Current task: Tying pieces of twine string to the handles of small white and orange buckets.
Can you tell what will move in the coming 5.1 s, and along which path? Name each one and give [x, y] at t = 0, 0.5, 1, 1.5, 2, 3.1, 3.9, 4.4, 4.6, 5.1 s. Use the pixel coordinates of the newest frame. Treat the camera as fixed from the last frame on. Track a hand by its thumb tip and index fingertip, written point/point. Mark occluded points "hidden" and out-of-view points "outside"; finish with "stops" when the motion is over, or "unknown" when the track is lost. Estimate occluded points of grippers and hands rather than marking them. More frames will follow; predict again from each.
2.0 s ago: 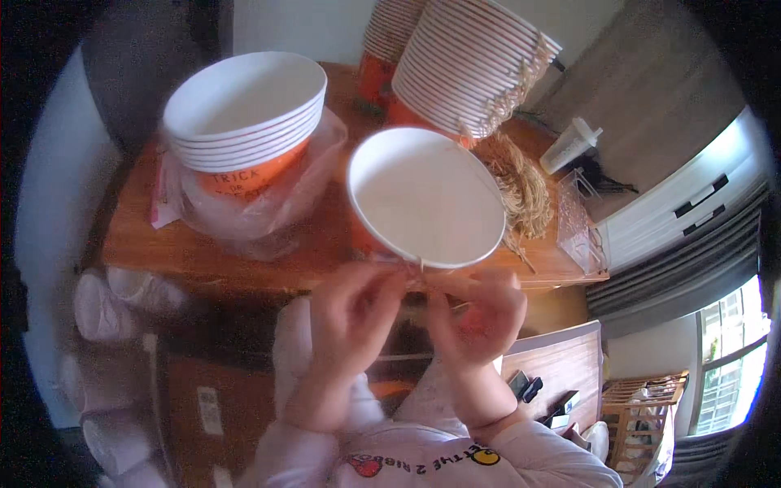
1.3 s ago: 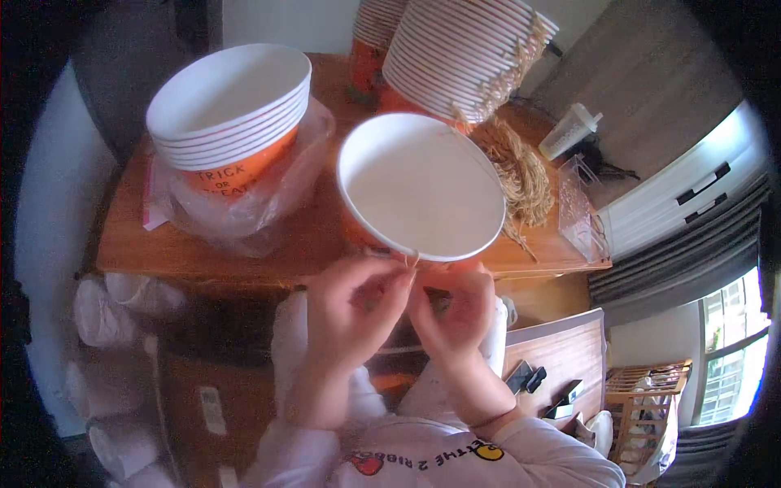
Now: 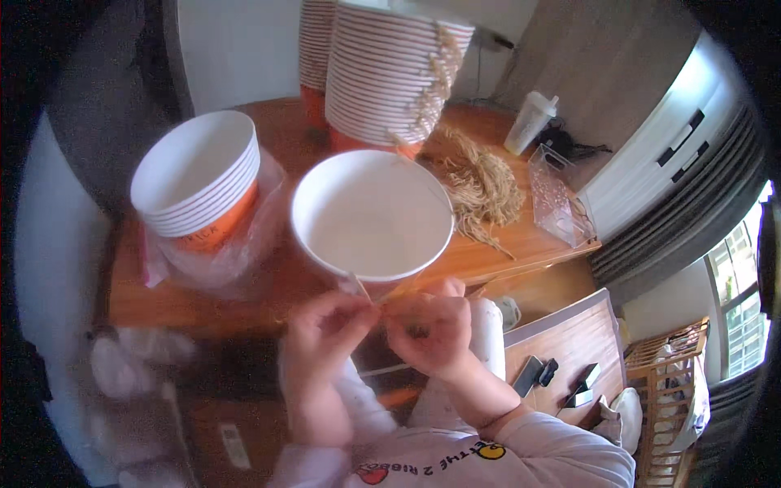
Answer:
white and orange paper bucket: [372, 220] [371, 219] [385, 228] [388, 249] [430, 344] outside [406, 14] stops
white and orange paper bucket: [194, 163] [194, 163] [194, 163] [194, 163] [194, 163] [194, 163] [194, 163] [184, 154] [191, 150] [190, 147]
piece of twine: [370, 299] [363, 298] [386, 311] [422, 316] [438, 276] hidden hidden hidden hidden hidden
left hand: [373, 314]/[367, 305] [355, 298]/[352, 296] [333, 281]/[335, 283] [354, 313]/[354, 292] [378, 426]/[381, 410] outside [274, 110]/[275, 61] [169, 180]/[169, 166] [170, 162]/[173, 154] [174, 172]/[175, 159]
right hand: [387, 323]/[388, 311] [384, 324]/[393, 307] [409, 329]/[425, 321] [443, 324]/[449, 312] [469, 284]/[422, 283] [428, 284]/[432, 278] [428, 284]/[432, 279] [489, 255]/[498, 250] [494, 251]/[500, 246] [485, 211]/[490, 207]

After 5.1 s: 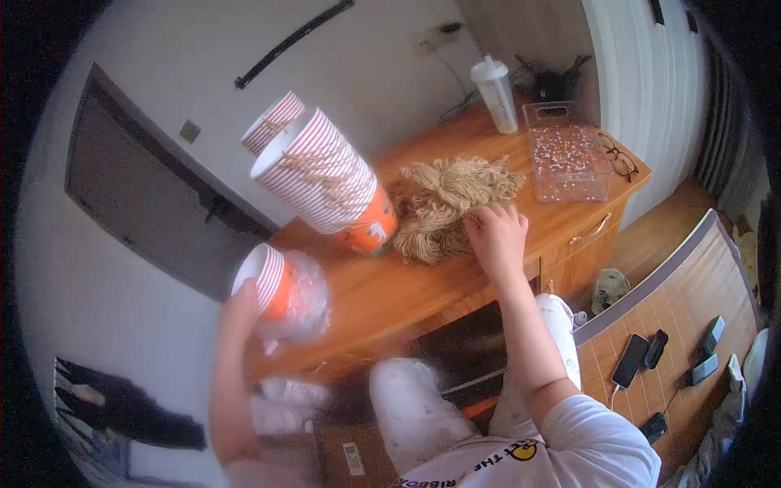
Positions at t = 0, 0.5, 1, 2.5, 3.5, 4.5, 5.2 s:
white and orange paper bucket: [255, 276] [250, 271] [254, 279] [349, 286] stops
piece of twine: hidden hidden [530, 228] [458, 313] [408, 329] [386, 341] [380, 334]
left hand: [252, 292]/[250, 285] [240, 291]/[240, 282] [217, 339]/[215, 328] [455, 355]/[453, 308] [400, 349]/[418, 343] [383, 363]/[394, 365] [374, 340]/[371, 342]
right hand: [472, 220]/[476, 214] [476, 221]/[482, 218] [540, 217]/[542, 216] [444, 361]/[433, 347] [402, 357]/[390, 344] [390, 366]/[370, 357] [373, 345]/[384, 326]

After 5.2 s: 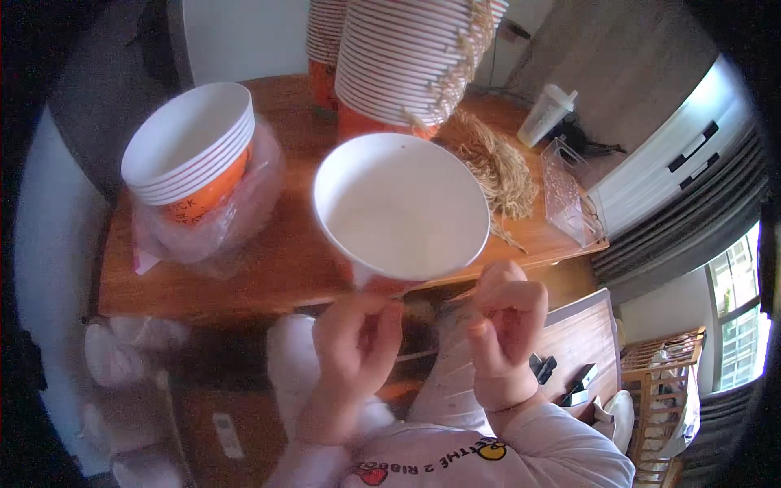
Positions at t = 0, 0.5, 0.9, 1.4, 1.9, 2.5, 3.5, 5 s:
piece of twine: [442, 304] [441, 298] [412, 285] [417, 289] [411, 293] [411, 305] [416, 290] [394, 299]
left hand: [393, 306]/[387, 308] [401, 290]/[393, 301] [407, 287]/[399, 292] [395, 296]/[388, 292] [400, 301]/[406, 294] [408, 303]/[407, 295] [407, 307]/[405, 294] [392, 314]/[380, 303]
right hand: [456, 322]/[488, 298] [457, 299]/[472, 289] [429, 293]/[425, 269] [453, 311]/[443, 286] [431, 346]/[446, 336] [411, 349]/[411, 340] [421, 312]/[428, 302] [406, 308]/[404, 288]

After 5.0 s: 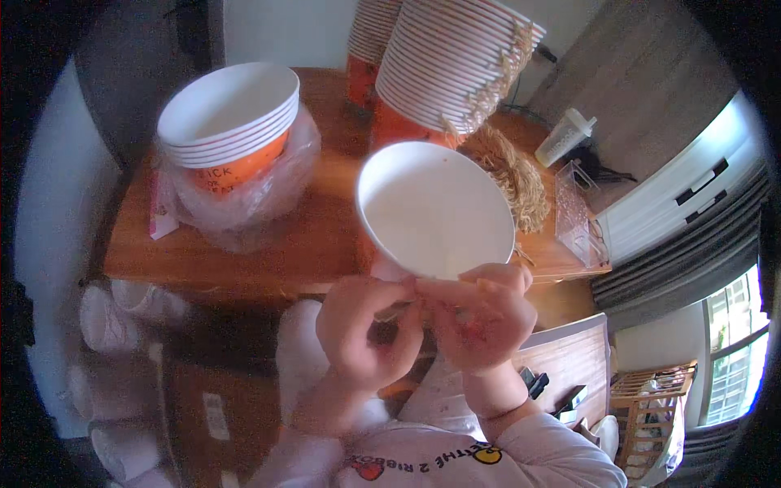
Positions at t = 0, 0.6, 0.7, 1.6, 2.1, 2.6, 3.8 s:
piece of twine: [416, 290] [421, 293] [422, 293] [431, 290] [433, 290] [439, 292] [428, 293]
left hand: [411, 305]/[403, 292] [411, 299]/[407, 290] [410, 298]/[405, 289] [419, 300]/[419, 295] [421, 302]/[419, 294] [422, 300]/[423, 292] [418, 288]/[413, 281]
right hand: [425, 301]/[429, 280] [427, 297]/[440, 278] [429, 301]/[439, 279] [435, 301]/[442, 282] [437, 306]/[441, 285] [438, 305]/[447, 285] [433, 300]/[472, 278]

